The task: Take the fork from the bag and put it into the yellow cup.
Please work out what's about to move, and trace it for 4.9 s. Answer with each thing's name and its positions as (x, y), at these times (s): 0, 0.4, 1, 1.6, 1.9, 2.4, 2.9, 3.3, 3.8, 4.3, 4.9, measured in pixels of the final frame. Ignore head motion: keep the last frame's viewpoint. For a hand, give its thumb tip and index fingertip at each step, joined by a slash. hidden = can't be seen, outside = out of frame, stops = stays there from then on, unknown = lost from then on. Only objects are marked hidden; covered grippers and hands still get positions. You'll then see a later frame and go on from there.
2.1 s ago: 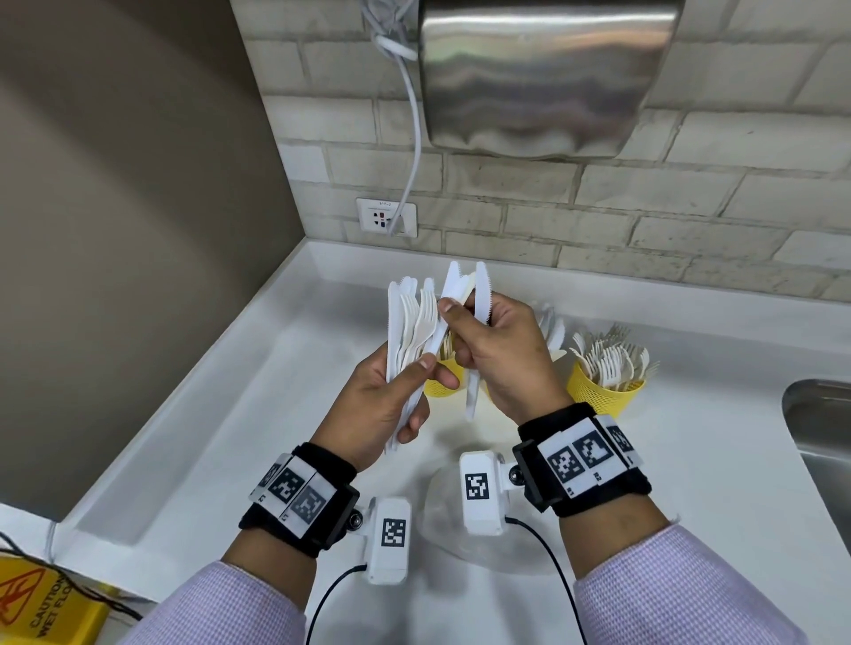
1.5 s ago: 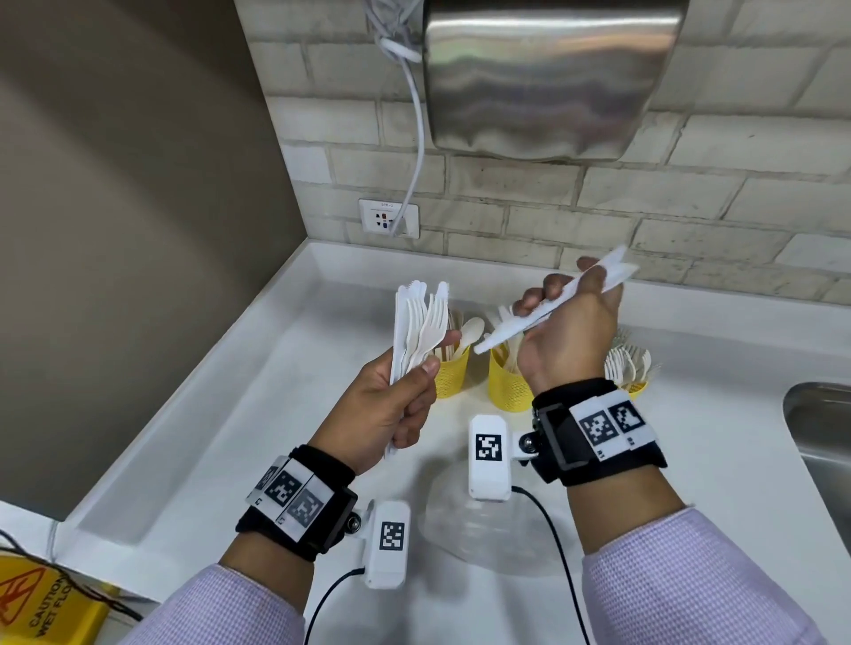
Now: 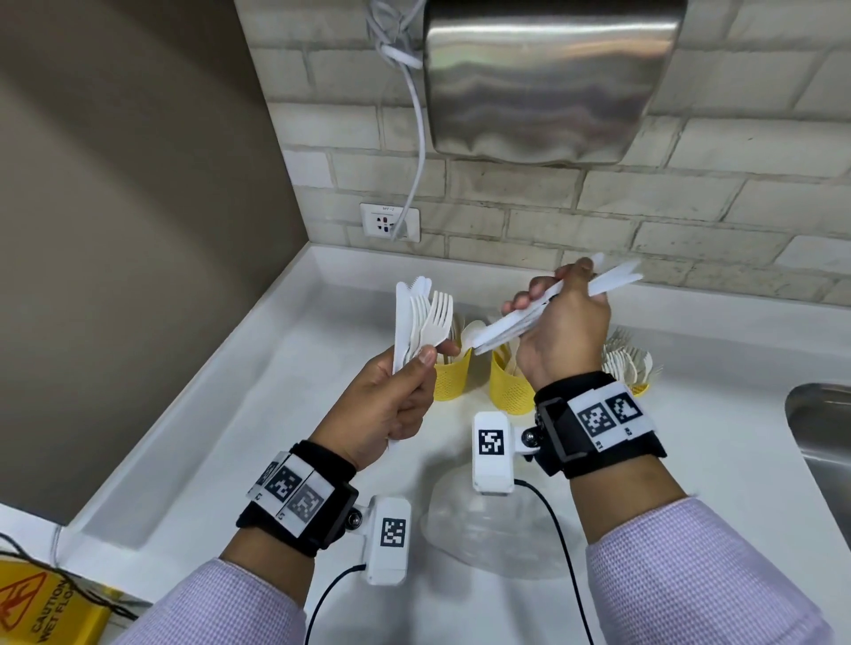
bunch of white plastic forks: (424, 332) (431, 342) (447, 345) (499, 362) (521, 373) (541, 371) (553, 336) (548, 337) (539, 347) (542, 410) (531, 403)
bunch of white plastic knives: (556, 301) (513, 280) (513, 277) (549, 299) (598, 303) (697, 324) (621, 345) (616, 335) (649, 352) (642, 321) (618, 319)
left hand: (431, 346)/(454, 352) (449, 387)/(451, 375) (454, 393)/(453, 377) (511, 392)/(519, 396) (534, 391)/(531, 410) (526, 367)/(550, 404) (553, 356)/(555, 384) (560, 356)/(553, 371) (554, 362)/(553, 384) (543, 354)/(552, 386) (551, 374)/(567, 380)
right hand: (581, 261)/(555, 275) (461, 278)/(454, 286) (469, 280)/(470, 298) (515, 280)/(504, 318) (568, 274)/(549, 299) (702, 271)/(679, 291) (568, 334)/(585, 349) (585, 318)/(575, 343) (658, 296)/(645, 322) (581, 301)/(591, 336) (561, 312)/(575, 353)

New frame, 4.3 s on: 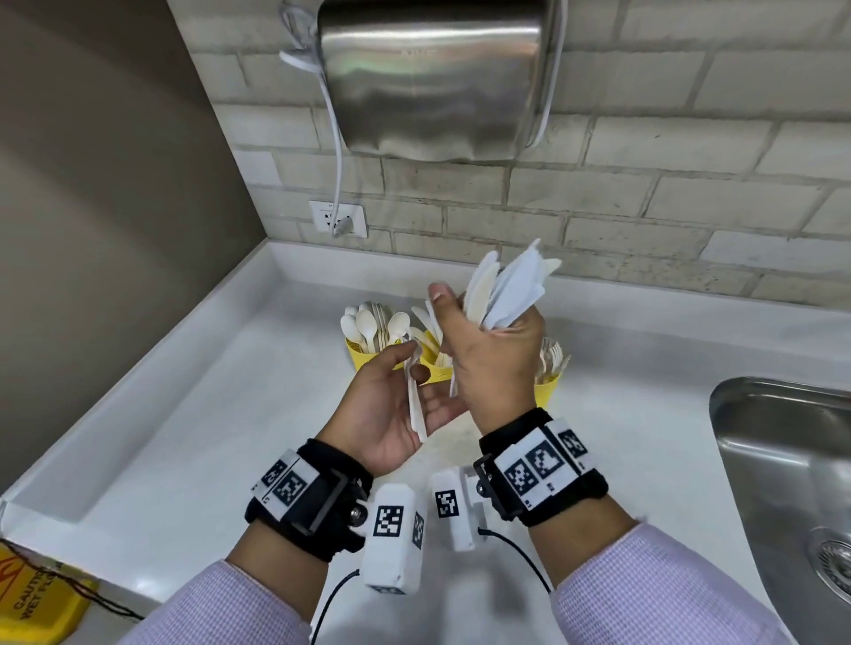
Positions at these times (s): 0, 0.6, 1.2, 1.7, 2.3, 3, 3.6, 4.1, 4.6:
bunch of white plastic forks: (415, 392) (413, 387) (445, 354) (438, 351) (385, 325) (384, 324) (384, 320) (375, 324) (465, 326)
bunch of white plastic knives: (497, 309) (472, 306) (495, 323) (495, 335) (529, 278) (442, 305) hidden hidden hidden
left hand: (422, 340)/(422, 370) (434, 360)/(448, 365) (472, 386)/(464, 361) (465, 392)/(453, 382) (374, 348)/(386, 362) (376, 344)/(379, 362) (373, 340)/(380, 357) (368, 337)/(376, 352) (412, 338)/(399, 331)
right hand: (441, 289)/(453, 322) (416, 299)/(436, 338) (466, 307)/(465, 342) (486, 312)/(487, 335) (531, 256)/(525, 273) (418, 310)/(448, 285) (416, 292)/(431, 273) (378, 289)/(366, 292) (479, 297)/(474, 301)

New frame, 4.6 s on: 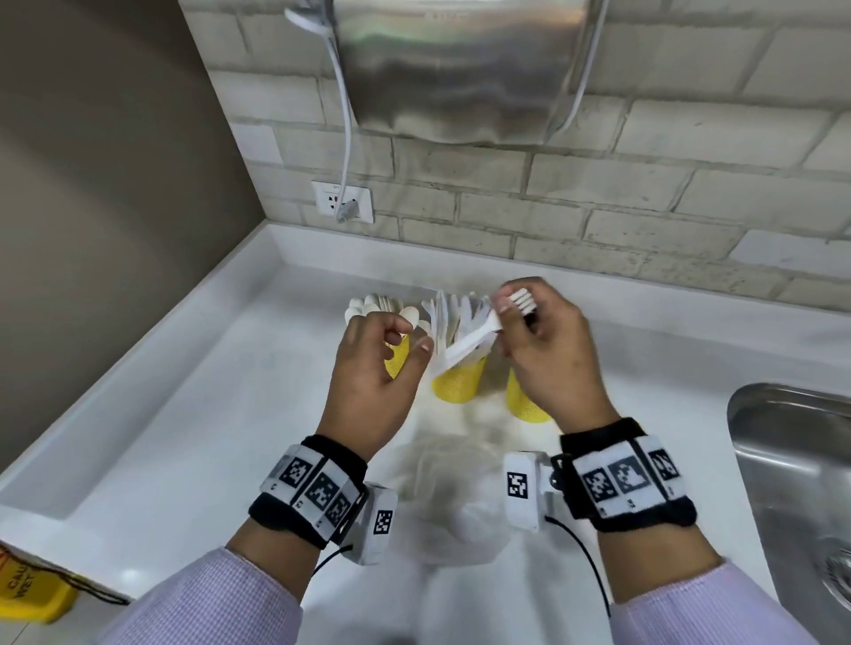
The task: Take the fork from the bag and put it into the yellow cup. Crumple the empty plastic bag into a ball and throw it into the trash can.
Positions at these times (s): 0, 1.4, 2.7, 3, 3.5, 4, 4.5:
clear plastic bag: (449, 500) (449, 500) (449, 500) (454, 414) (468, 378) (473, 369) (502, 387)
left hand: (426, 341)/(411, 332) (499, 374)/(501, 368) (428, 429)/(434, 422) (422, 391)/(423, 408) (436, 358)/(433, 366) (455, 327)/(466, 342) (488, 355)/(495, 404)
right hand: (501, 298)/(495, 303) (538, 353)/(574, 310) (474, 452)/(470, 401) (469, 422)/(483, 365) (481, 382)/(473, 369) (449, 395)/(453, 376) (509, 348)/(485, 339)

